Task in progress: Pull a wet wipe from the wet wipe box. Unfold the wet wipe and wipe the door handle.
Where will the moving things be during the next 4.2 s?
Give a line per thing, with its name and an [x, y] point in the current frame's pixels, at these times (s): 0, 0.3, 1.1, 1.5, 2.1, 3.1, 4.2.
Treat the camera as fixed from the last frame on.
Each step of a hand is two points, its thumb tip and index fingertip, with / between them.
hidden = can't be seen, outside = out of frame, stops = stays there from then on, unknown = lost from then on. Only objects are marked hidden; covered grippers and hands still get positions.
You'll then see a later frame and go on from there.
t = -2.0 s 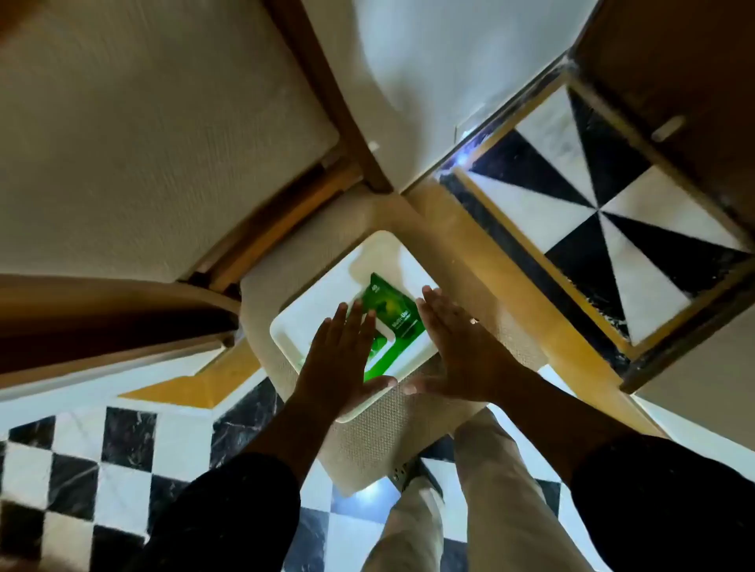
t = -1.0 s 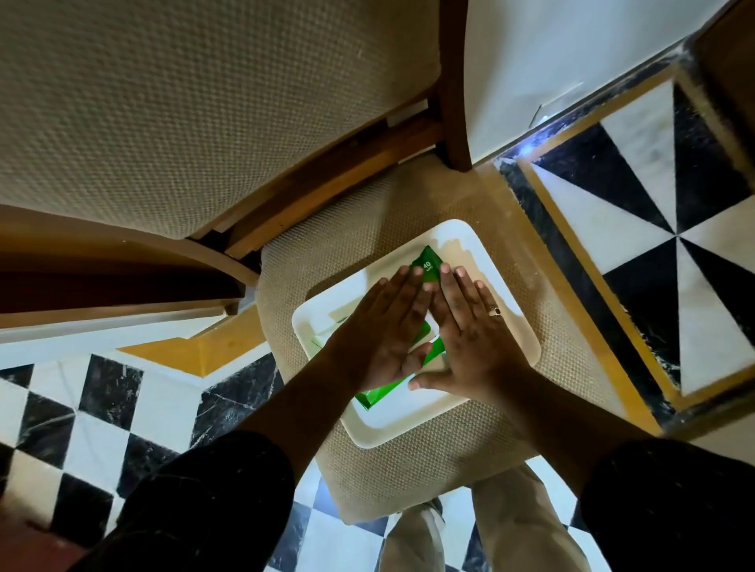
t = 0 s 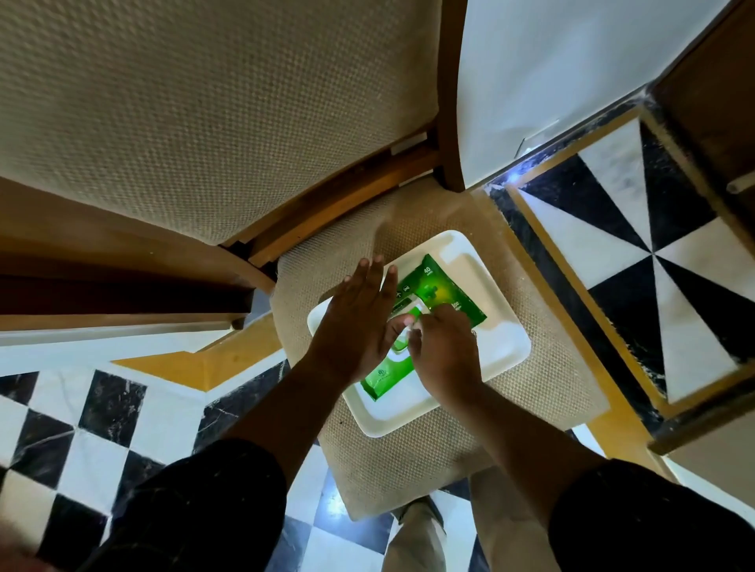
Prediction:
white wet wipe: hidden hidden [518, 372] outside hidden hidden hidden
left hand: [409, 316]/[389, 269] [416, 317]/[400, 271] [439, 362]/[417, 305] outside unknown
right hand: [414, 333]/[422, 336] [438, 340]/[437, 343] [553, 365]/[524, 357] outside unknown

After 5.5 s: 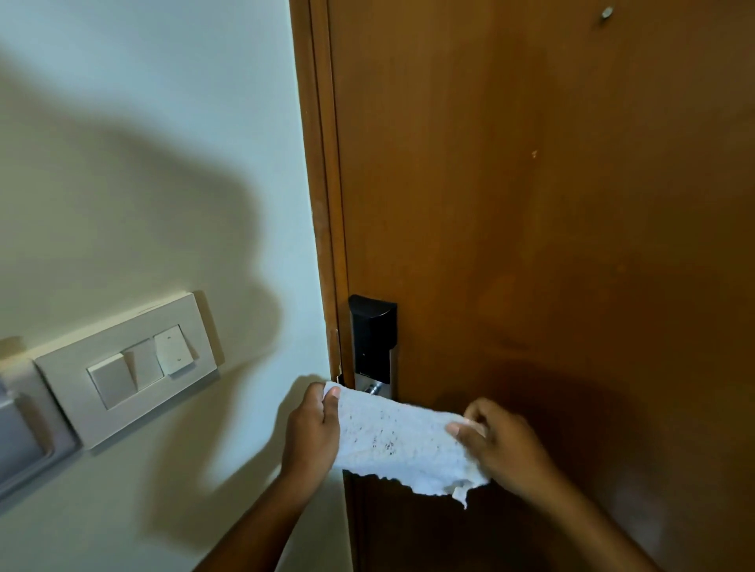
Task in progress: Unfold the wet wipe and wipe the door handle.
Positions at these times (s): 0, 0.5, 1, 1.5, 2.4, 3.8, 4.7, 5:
white wet wipe: [402, 442] [369, 422] [404, 410] [402, 406] [403, 405] [399, 436] [370, 405] [419, 418]
left hand: [333, 388]/[335, 394] [334, 394]/[340, 396] [383, 317]/[357, 272] [431, 285]/[397, 216] [433, 272]/[395, 204] stops
right hand: [451, 422]/[465, 432] [392, 462]/[385, 418] [364, 426]/[352, 392] [361, 433]/[356, 402] [366, 423]/[353, 390] [420, 436]/[417, 421] [395, 449]/[374, 418] [355, 408]/[343, 375]

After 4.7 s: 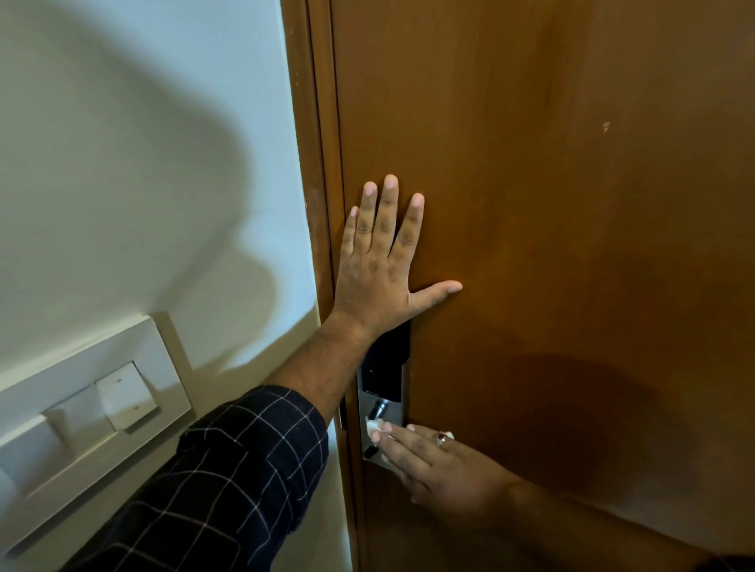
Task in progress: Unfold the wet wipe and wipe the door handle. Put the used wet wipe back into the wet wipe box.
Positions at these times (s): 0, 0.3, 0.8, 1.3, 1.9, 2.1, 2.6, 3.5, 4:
white wet wipe: [380, 429] [439, 444] [418, 457] [445, 482] outside outside outside hidden hidden
left hand: [456, 275]/[411, 191] [455, 274]/[411, 192] [455, 274]/[411, 191] [455, 274]/[410, 191] [458, 277]/[409, 204] [465, 424]/[458, 384] outside unknown
right hand: [412, 482]/[384, 444] [362, 435]/[347, 395] [439, 491]/[412, 458] [445, 505]/[451, 433] [480, 544]/[463, 528] outside/[487, 562] outside unknown

